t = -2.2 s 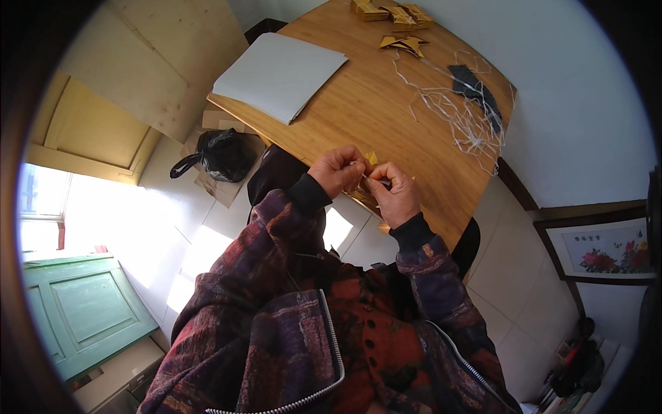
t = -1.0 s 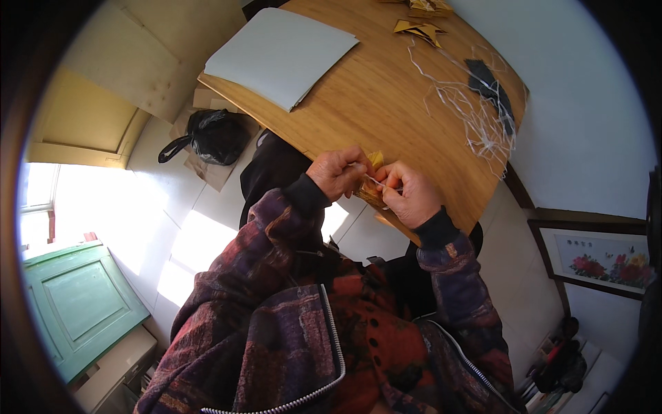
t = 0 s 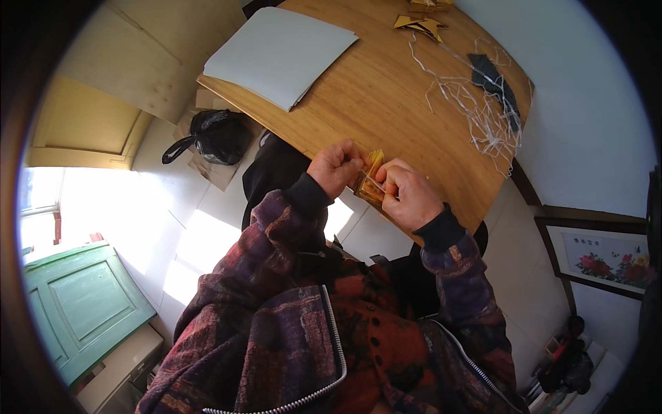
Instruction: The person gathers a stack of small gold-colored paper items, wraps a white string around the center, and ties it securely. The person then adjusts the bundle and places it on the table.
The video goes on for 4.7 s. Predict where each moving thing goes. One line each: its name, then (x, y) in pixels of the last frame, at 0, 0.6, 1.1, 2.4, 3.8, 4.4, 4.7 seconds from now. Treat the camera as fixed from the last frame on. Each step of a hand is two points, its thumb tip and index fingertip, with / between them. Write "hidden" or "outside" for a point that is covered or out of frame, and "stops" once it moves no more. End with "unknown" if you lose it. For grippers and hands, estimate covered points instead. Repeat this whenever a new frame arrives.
stack of folded gold paper pieces: (378, 181) (379, 185) (379, 186) (390, 191) (387, 190) (379, 186) (380, 183)
white string: (372, 181) (377, 183) (377, 184) (392, 187) (391, 194) (371, 174) (373, 171)
left hand: (361, 161)/(358, 166) (365, 169)/(367, 169) (363, 175)/(366, 172) (369, 172)/(369, 166) stops
right hand: (389, 193)/(392, 190) (392, 192)/(399, 193) (392, 193)/(399, 193) (386, 171)/(391, 170) (384, 163)/(384, 164) (393, 179)/(392, 170) (393, 170)/(393, 162)

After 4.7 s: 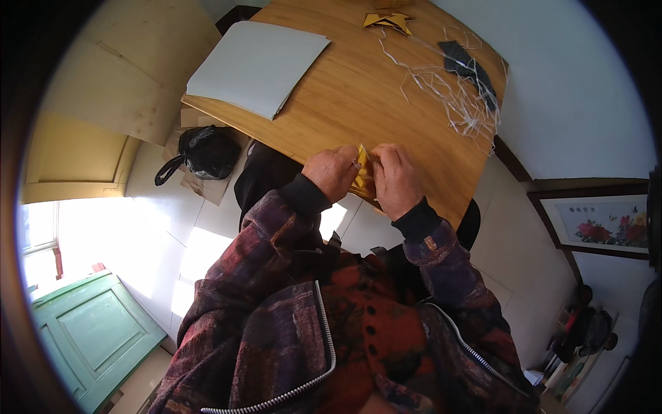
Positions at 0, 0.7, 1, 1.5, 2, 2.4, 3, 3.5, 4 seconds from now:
left hand: (356, 167)/(349, 162) (355, 169)/(347, 164) (350, 170)/(346, 169) (351, 174)/(346, 173) (353, 168)/(348, 168) (354, 170)/(347, 168) (353, 165)/(350, 163) (360, 170)/(354, 167) (357, 167)/(362, 158)
right hand: (377, 163)/(376, 155) (357, 174)/(363, 170) (358, 178)/(363, 174) (359, 176)/(364, 173) (363, 174)/(368, 172) (367, 170)/(369, 168) (362, 171)/(366, 170) (358, 172)/(363, 166) (356, 172)/(361, 170)

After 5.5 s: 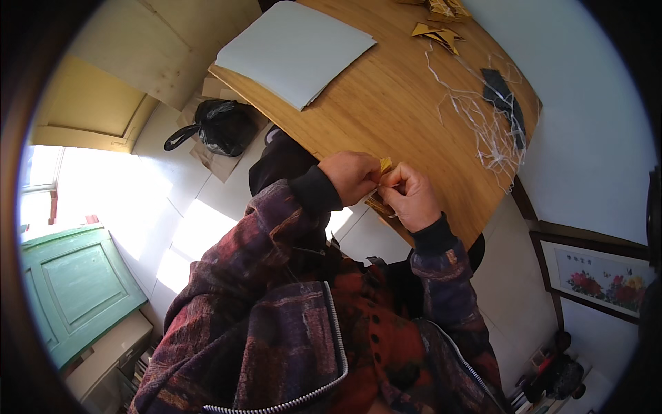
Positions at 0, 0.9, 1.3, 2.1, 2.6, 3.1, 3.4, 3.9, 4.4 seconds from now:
white string: (378, 188) (380, 185) (378, 189) (378, 192) (377, 192) (379, 187) (380, 188) (381, 189) (393, 199)
left hand: (372, 184)/(371, 180) (372, 187)/(371, 181) (372, 186)/(374, 180) (374, 185)/(382, 182) (374, 186)/(380, 184) (372, 185)/(372, 178) (367, 183)/(370, 176) (365, 182)/(367, 176) (370, 181)/(358, 161)
right hand: (380, 187)/(387, 189) (384, 184)/(387, 181) (382, 185)/(383, 183) (386, 186)/(386, 187) (387, 188)/(386, 190) (386, 190)/(386, 190) (387, 191)/(388, 189) (389, 193)/(393, 191) (440, 193)/(450, 187)

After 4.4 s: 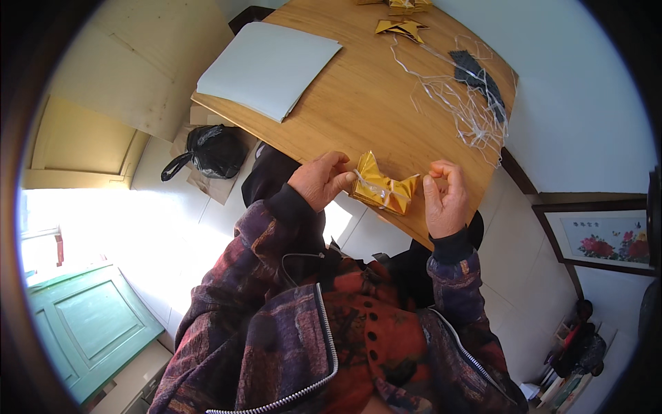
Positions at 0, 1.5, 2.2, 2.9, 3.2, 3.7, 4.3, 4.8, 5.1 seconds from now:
stack of folded gold paper pieces: (385, 187) (401, 184) (400, 185) (398, 187) (400, 187) (404, 202) (404, 205) (406, 203) (410, 205)
white string: (381, 190) (403, 184) (402, 185) (401, 188) (401, 193) (408, 202) (407, 205) (410, 202) (413, 201)
left hand: (355, 177)/(343, 161) (375, 192)/(383, 160) (368, 190)/(389, 161) (382, 195)/(387, 172) (387, 198)/(389, 179) (389, 206)/(398, 182) (385, 209)/(396, 188) (391, 215)/(393, 183) (398, 220)/(396, 185)
right hand: (425, 177)/(434, 170) (416, 199)/(433, 176) (411, 203)/(419, 177) (403, 203)/(411, 179) (414, 200)/(423, 175) (430, 205)/(434, 182) (420, 215)/(419, 191) (426, 222)/(445, 206) (427, 230)/(441, 222)

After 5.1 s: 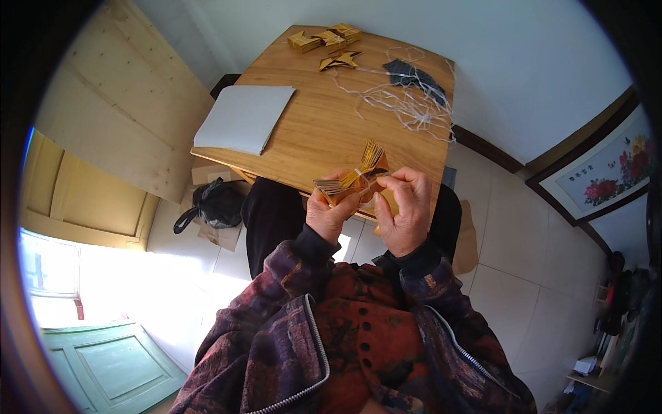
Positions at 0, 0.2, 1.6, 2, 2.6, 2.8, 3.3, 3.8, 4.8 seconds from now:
stack of folded gold paper pieces: (358, 178) (364, 182) (344, 210) (349, 219) (354, 234) (353, 236) stops
white string: (362, 176) (368, 178) (343, 221) (348, 230) (352, 245) (350, 248) stops
left hand: (357, 198)/(350, 172) (364, 203)/(354, 179) (316, 199)/(349, 197) (333, 215)/(362, 208) (337, 223)/(368, 222) (342, 228)/(368, 229) (350, 234)/(374, 229) (351, 233)/(372, 228) (347, 225)/(375, 225)
right hand: (381, 195)/(385, 181) (376, 197)/(380, 187) (361, 228)/(366, 221) (362, 230)/(367, 228) (366, 227)/(371, 230) (366, 230)/(371, 230) (370, 238)/(370, 199) (367, 239)/(368, 211) (369, 234)/(373, 213)

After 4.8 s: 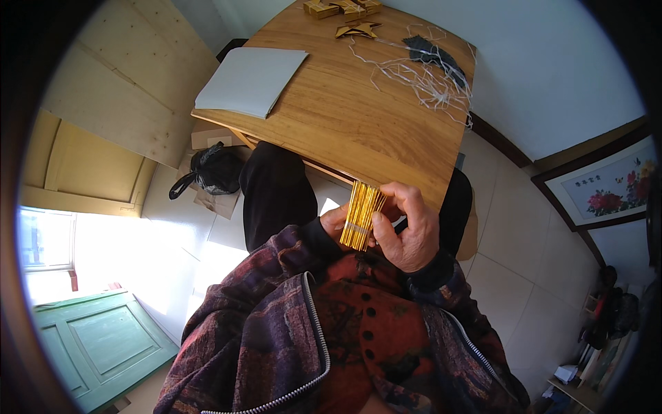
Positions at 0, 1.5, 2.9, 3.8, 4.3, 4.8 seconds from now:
white string: (357, 228) (361, 243) (366, 253) stops
right hand: (380, 211)/(386, 188) (386, 211)/(390, 206) (393, 224)/(389, 213) (390, 220)/(387, 214) (391, 219)/(387, 213) (384, 220)/(389, 218)

